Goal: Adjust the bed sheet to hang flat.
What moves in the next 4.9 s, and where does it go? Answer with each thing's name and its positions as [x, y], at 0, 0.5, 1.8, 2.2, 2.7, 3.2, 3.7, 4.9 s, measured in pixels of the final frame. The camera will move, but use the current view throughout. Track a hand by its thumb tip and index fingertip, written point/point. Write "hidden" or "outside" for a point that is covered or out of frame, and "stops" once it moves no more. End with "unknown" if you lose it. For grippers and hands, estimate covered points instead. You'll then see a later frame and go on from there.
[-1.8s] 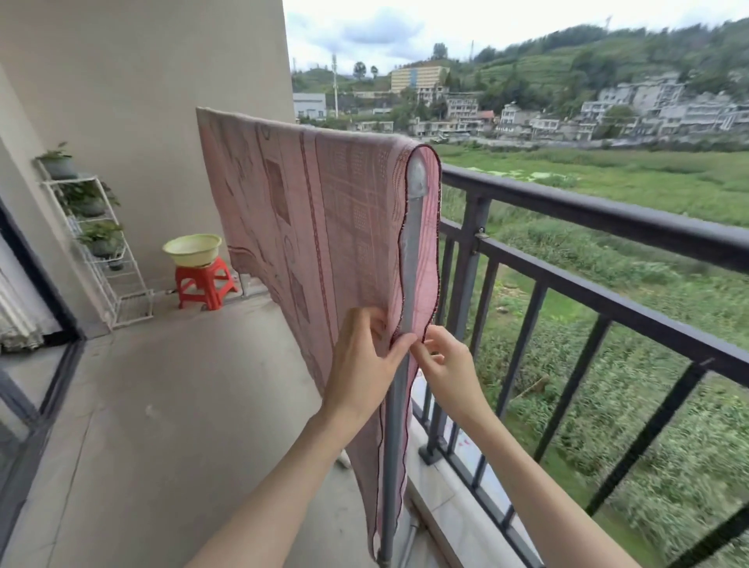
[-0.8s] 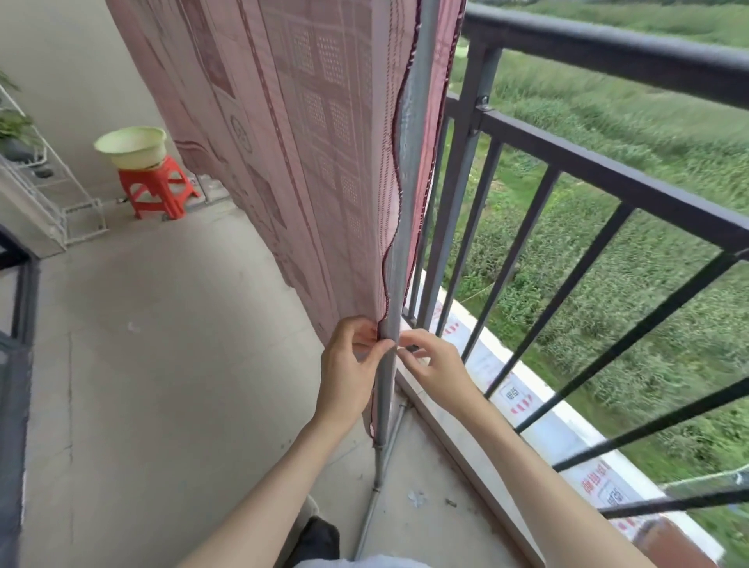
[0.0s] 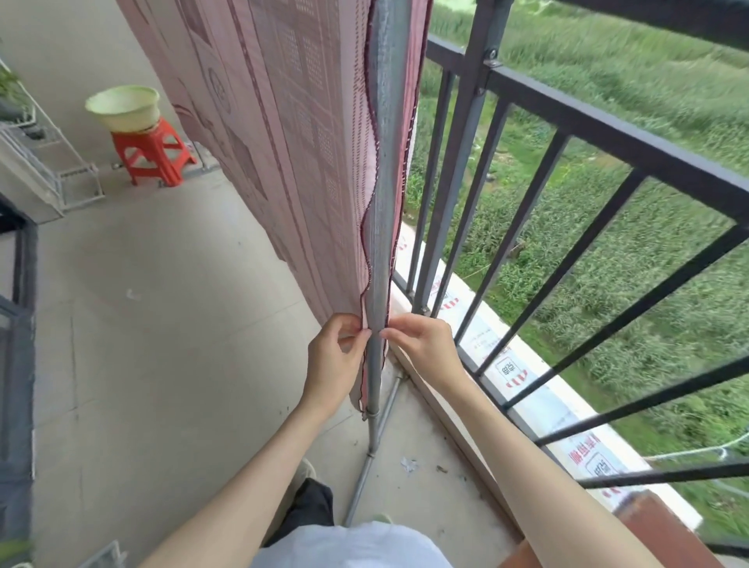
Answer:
pink patterned bed sheet: [298, 135] [307, 129] [332, 135] [335, 137] [429, 128] stops
left hand: [366, 330]/[364, 328] [381, 346]/[381, 350] [419, 379]/[415, 383] [394, 384]/[400, 357] [196, 322]/[192, 283] outside outside outside
right hand: [381, 333]/[379, 326] [411, 329]/[415, 339] [431, 357]/[422, 352] [422, 381]/[409, 367] [211, 315]/[217, 266] [37, 209]/[41, 161] [19, 86]/[21, 49] outside

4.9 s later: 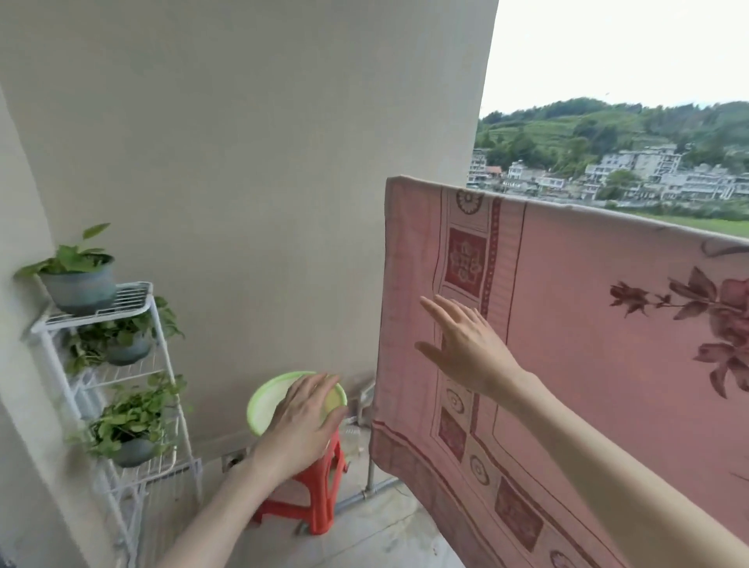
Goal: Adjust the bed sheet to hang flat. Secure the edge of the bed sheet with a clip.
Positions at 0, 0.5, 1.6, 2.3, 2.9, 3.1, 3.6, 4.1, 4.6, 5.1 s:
pink patterned bed sheet: [573, 363] [573, 363] [417, 237] [420, 240] hidden hidden hidden hidden hidden hidden
left hand: [343, 401]/[340, 367] [352, 249]/[356, 243] [392, 189]/[395, 196] [389, 187]/[386, 181] [463, 389]/[493, 368] outside unknown
right hand: [415, 342]/[421, 291] [386, 203]/[392, 181] [403, 187]/[421, 180] [405, 204]/[413, 183] [491, 431]/[546, 417] outside unknown

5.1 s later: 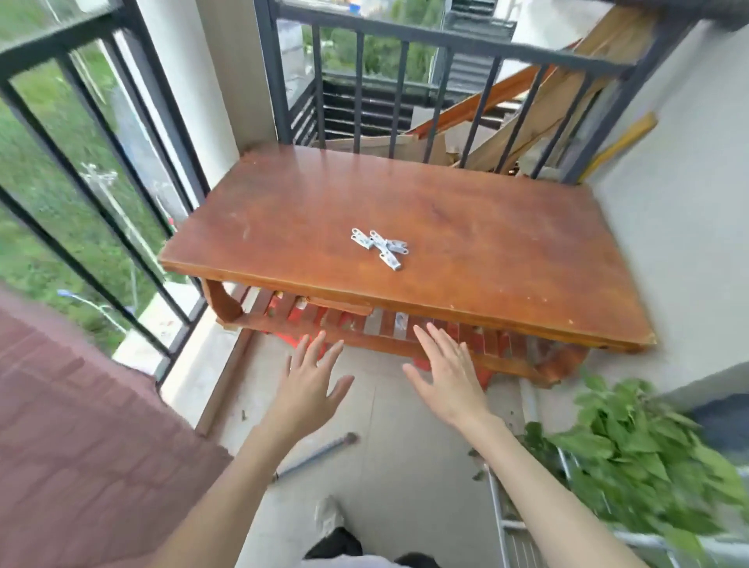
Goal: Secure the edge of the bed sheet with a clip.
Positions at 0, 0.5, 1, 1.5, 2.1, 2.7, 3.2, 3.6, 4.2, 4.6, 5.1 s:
pink patterned bed sheet: [82, 445] [82, 445] [82, 445] [82, 445] [82, 445] outside hidden hidden outside outside outside
white plastic clip: [390, 259] [390, 259] [389, 259] [357, 254] [224, 311] outside outside [27, 299] [42, 278] [26, 315] [26, 315]
white plastic clip: [397, 246] [397, 246] [395, 244] [380, 246] [247, 284] [35, 259] [34, 265] [63, 261] [79, 225] [105, 280] [194, 390]
left hand: [349, 372]/[339, 335] [363, 279]/[360, 260] [384, 265]/[395, 255] [362, 254]/[357, 253] [222, 310]/[229, 313] [82, 324]/[30, 335] [46, 321]/[9, 346] [38, 354]/[35, 356] [64, 350]/[68, 337] [98, 351]/[79, 354] [229, 420]/[214, 452]
right hand: [404, 360]/[415, 321] [404, 256]/[404, 244] [398, 246]/[392, 243] [379, 246]/[373, 245] [241, 307]/[248, 304] outside outside [13, 265]/[28, 289] [57, 263]/[88, 245] [100, 310]/[21, 303] [198, 398]/[192, 407]

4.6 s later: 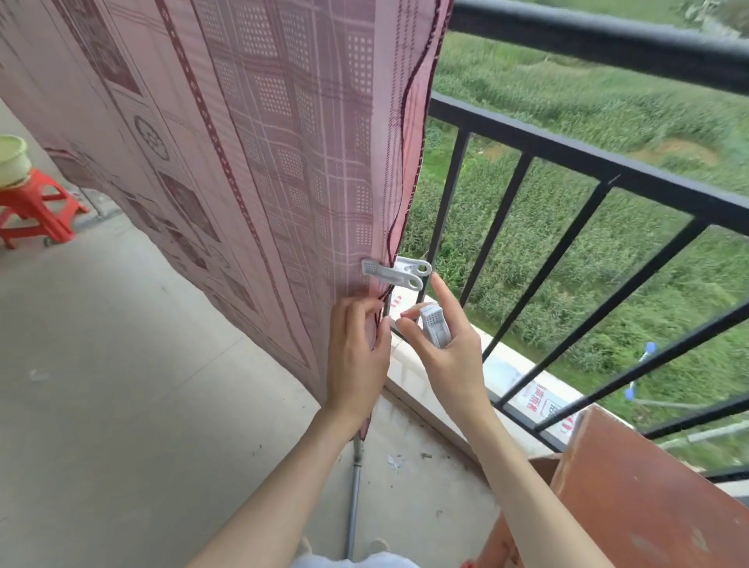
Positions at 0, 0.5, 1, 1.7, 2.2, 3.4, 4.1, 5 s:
pink patterned bed sheet: [246, 164] [268, 209] [265, 308] [273, 329] [278, 335] [276, 346] [273, 345] [265, 107]
white plastic clip: [435, 326] [397, 401] [368, 397] [368, 417] [381, 431] [360, 442] [359, 425] [359, 427]
left hand: [382, 319]/[377, 306] [355, 421]/[338, 402] [343, 400]/[342, 412] [360, 403]/[359, 411] [349, 398]/[354, 414] [349, 409]/[349, 418] [350, 411]/[342, 414] outside/[435, 533]
right hand: [398, 318]/[424, 275] [388, 401]/[386, 396] [365, 401]/[366, 387] [366, 424]/[358, 401] [368, 425]/[369, 422] [361, 450]/[355, 446] [360, 432]/[355, 431] outside

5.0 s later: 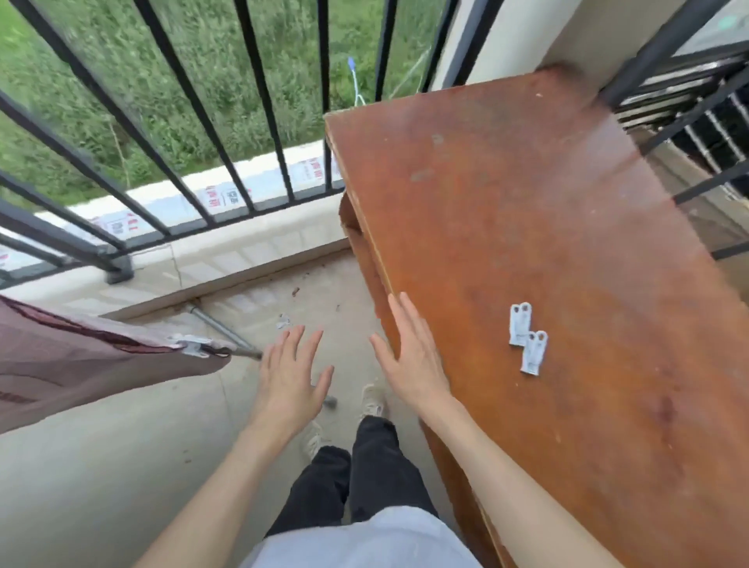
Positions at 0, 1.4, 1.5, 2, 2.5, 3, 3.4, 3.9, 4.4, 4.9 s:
white plastic clip: [520, 324] [367, 403] [245, 465] hidden hidden hidden hidden hidden hidden hidden
white plastic clip: [534, 353] [429, 385] [340, 420] hidden hidden hidden hidden hidden hidden hidden
left hand: [328, 364]/[316, 326] [365, 389]/[362, 388] [274, 430]/[265, 432] unknown
right hand: [373, 333]/[389, 292] [418, 379]/[419, 362] [342, 400]/[344, 368] outside unknown

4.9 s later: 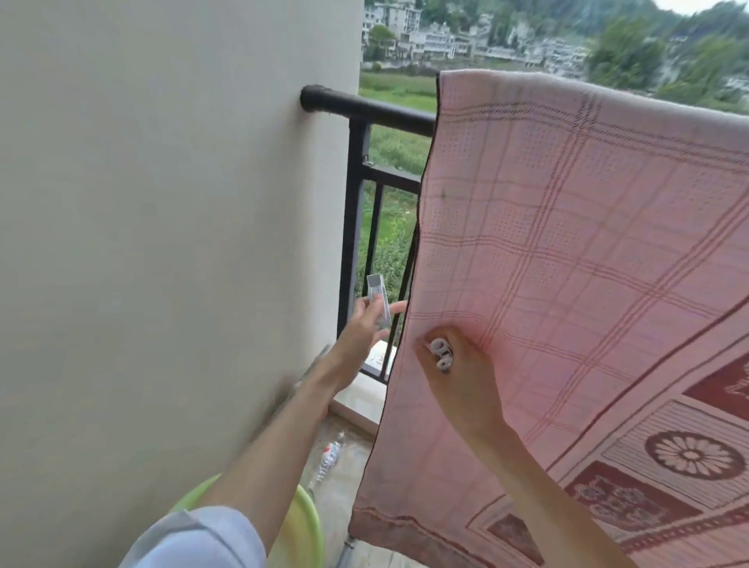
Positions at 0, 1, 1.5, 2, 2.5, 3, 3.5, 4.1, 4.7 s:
pink patterned bed sheet: [573, 316] [620, 348] [624, 353] [638, 353] [619, 349] [605, 345] [609, 339] [604, 342] [548, 376]
white plastic clip: [378, 300] [405, 337] [396, 330] [389, 330] [385, 332] [383, 352] [385, 354] [406, 341] [410, 347]
white plastic clip: [441, 354] [413, 392] [413, 392] [401, 331] [403, 327] [406, 322] [406, 325] [407, 328] [400, 464]
left hand: [382, 294]/[392, 302] [403, 350]/[388, 329] [400, 340]/[390, 316] [388, 343]/[386, 341] [385, 341]/[387, 334] [367, 368]/[356, 346] [366, 360]/[367, 345] [385, 341]/[383, 328] [364, 428]/[380, 406]
right hand: [416, 342]/[427, 340] [404, 384]/[399, 367] [398, 377]/[397, 360] [403, 323]/[383, 277] [402, 314]/[393, 315] [408, 314]/[401, 311] [408, 315]/[398, 311] [402, 320]/[394, 314] [381, 451]/[390, 444]

